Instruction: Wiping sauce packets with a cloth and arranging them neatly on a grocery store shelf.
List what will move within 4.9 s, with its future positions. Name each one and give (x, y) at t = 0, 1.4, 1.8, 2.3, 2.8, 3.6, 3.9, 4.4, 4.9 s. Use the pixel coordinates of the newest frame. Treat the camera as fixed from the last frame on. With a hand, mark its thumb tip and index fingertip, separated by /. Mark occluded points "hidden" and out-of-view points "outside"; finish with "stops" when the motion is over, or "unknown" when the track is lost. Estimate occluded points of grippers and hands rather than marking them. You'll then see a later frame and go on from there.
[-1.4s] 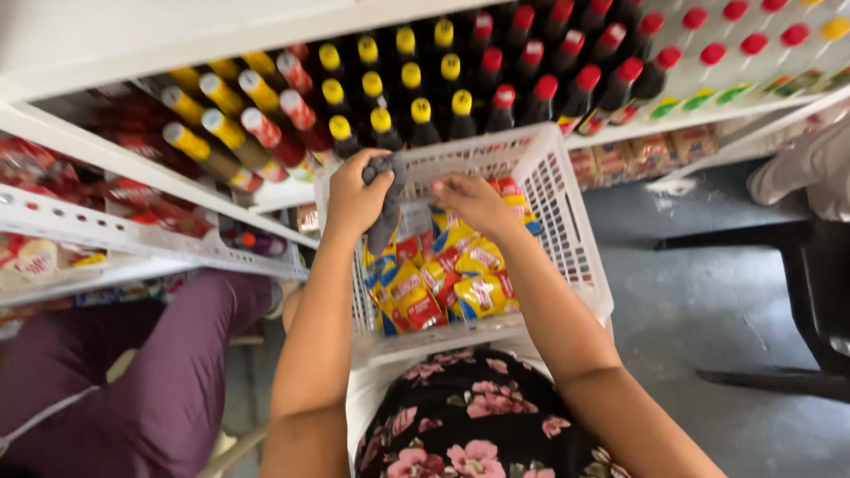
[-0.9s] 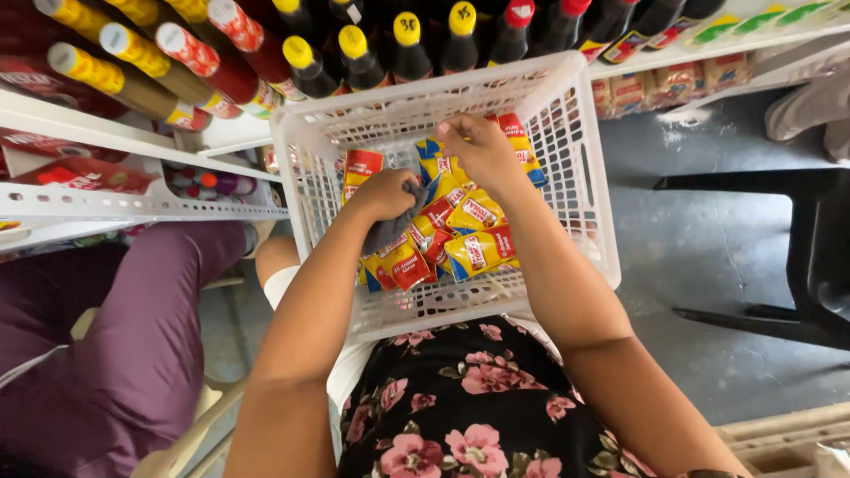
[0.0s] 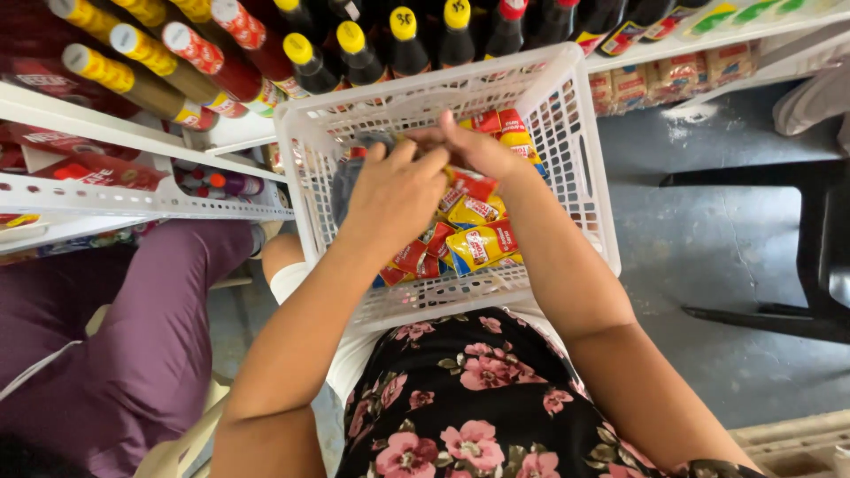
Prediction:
gray cloth: (348, 183) (437, 188) (380, 2) (447, 145) (324, 135) (158, 188) outside outside outside
yellow Mang Tomas sauce pouch: (465, 181) (501, 97) (472, 18) (482, 16) (409, 91) (327, 96) hidden hidden hidden
left hand: (437, 186)/(429, 190) (446, 166)/(451, 131) (479, 115)/(519, 71) (486, 141)/(441, 78) (356, 104)/(350, 77) (225, 43)/(226, 31) unknown
right hand: (444, 114)/(406, 138) (527, 63)/(539, 7) (527, 39)/(482, 35) outside (439, 72)/outside (341, 11)/outside outside outside outside

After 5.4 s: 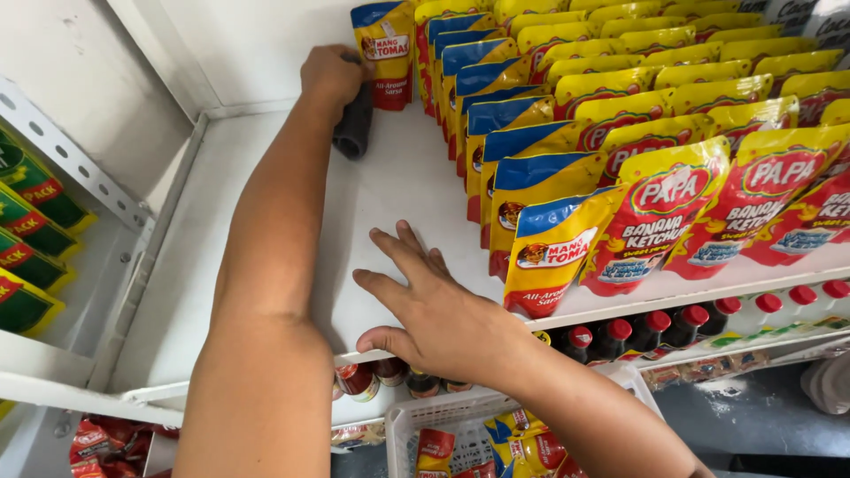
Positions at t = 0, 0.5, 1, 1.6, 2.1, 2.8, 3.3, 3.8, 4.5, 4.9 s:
gray cloth: (353, 122) (367, 136) (371, 135) (371, 137) (370, 143) (353, 161) outside outside outside outside
left hand: (375, 68)/(359, 60) (376, 87)/(360, 75) (377, 85)/(361, 81) (372, 83)/(365, 81) (362, 89)/(359, 93) (351, 119)/(348, 107) outside outside (515, 459)/(504, 459) (520, 439)/(515, 404)
right hand: (361, 350)/(362, 275) (357, 349)/(360, 274) (356, 347)/(359, 272) (357, 346)/(357, 271) (356, 345)/(360, 270) (375, 320)/(383, 278) outside outside outside outside/(593, 469)

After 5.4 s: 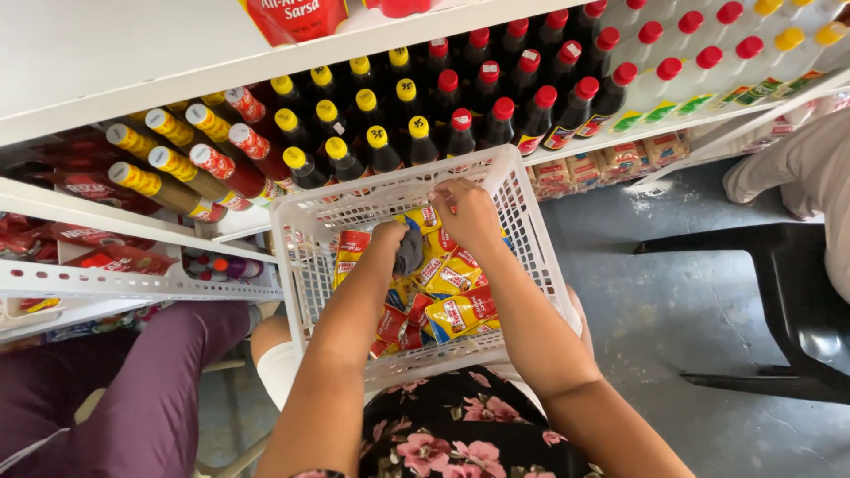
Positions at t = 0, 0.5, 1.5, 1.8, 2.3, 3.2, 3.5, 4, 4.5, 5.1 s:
gray cloth: (409, 248) (383, 237) (396, 221) (380, 247) (421, 246) (308, 273) (298, 292) (111, 244) outside outside
yellow Mang Tomas sauce pouch: hidden (400, 244) (414, 210) (425, 221) (459, 232) (356, 216) (352, 223) (177, 146) outside outside
left hand: (407, 219)/(401, 220) (388, 245)/(389, 233) (410, 247)/(411, 214) (390, 252)/(390, 226) (434, 276)/(447, 252) (301, 232)/(319, 207) (301, 258)/(323, 227) (85, 178)/(109, 134) unknown
right hand: (432, 196)/(437, 190) (419, 203)/(423, 181) (433, 183)/(403, 182) (446, 173)/(421, 178) (464, 180)/(413, 191) (376, 199)/(367, 192) (367, 196)/(365, 198) (346, 158)/(353, 143) (180, 96)/outside (176, 66)/outside

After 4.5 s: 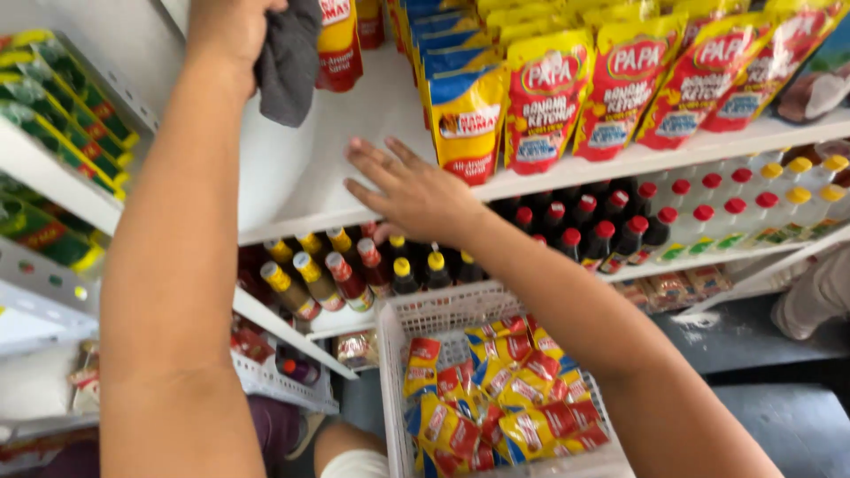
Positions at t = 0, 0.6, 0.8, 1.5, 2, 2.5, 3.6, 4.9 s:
gray cloth: (345, 133) (338, 3) (344, 6) (342, 10) outside (352, 108) hidden (480, 331)
yellow Mang Tomas sauce pouch: (384, 105) outside outside outside outside hidden hidden hidden
right hand: (376, 241)/(347, 182) (376, 223)/(336, 155) (372, 222)/(334, 156) (369, 224)/(334, 157) (373, 228)/(336, 159) (372, 260)/(361, 214) (534, 336)/(537, 328) (530, 336)/(509, 331)

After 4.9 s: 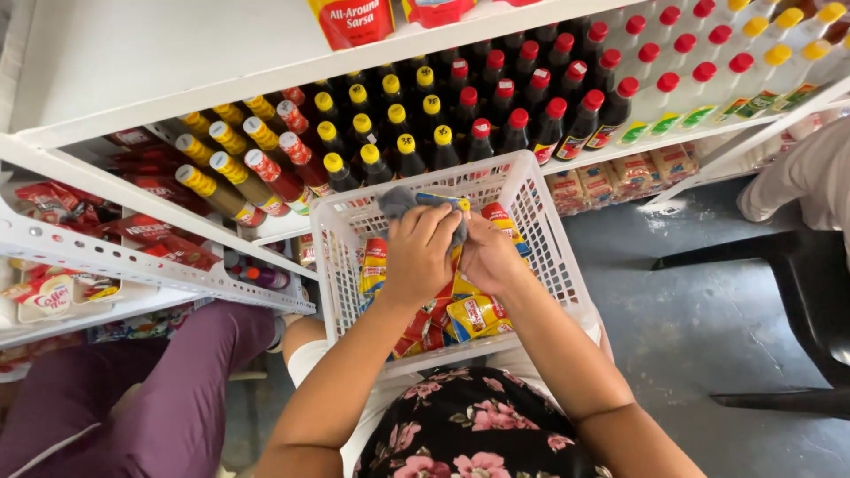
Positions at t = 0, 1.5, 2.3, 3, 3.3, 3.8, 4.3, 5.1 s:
gray cloth: (405, 206) (401, 239) (377, 229) (383, 227) (353, 197) outside outside outside
yellow Mang Tomas sauce pouch: (452, 219) (451, 201) (475, 189) (440, 197) (417, 178) outside outside outside
left hand: (449, 239)/(457, 211) (405, 241)/(416, 211) (450, 259)/(447, 234) (404, 174)/(395, 172) (368, 162)/(355, 159) outside outside outside
right hand: (467, 212)/(445, 208) (491, 158)/(472, 166) (474, 151)/(470, 156) (461, 163)/(452, 156) (441, 148)/(439, 142) (349, 77)/(360, 31) (333, 72)/outside (319, 72)/outside

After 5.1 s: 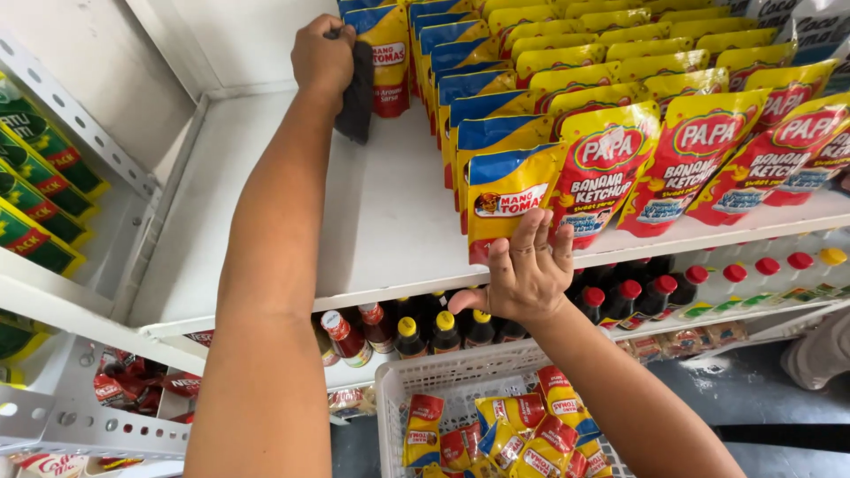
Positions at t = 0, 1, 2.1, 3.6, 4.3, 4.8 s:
gray cloth: (356, 93) (342, 140) (481, 429) (475, 397) (510, 459) (567, 426)
yellow Mang Tomas sauce pouch: hidden hidden (515, 436) (500, 431) (552, 392) (571, 431)
left hand: (351, 28)/(348, 34) (357, 69)/(337, 63) (498, 428)/(483, 419) (491, 421)/(500, 399) (517, 457)/(523, 437) (585, 456)/(600, 435)
right hand: (450, 312)/(504, 243) (441, 303)/(489, 236) (546, 467)/(527, 459) (517, 404)/(488, 401) (582, 357)/(538, 364) (570, 379)/(522, 370)

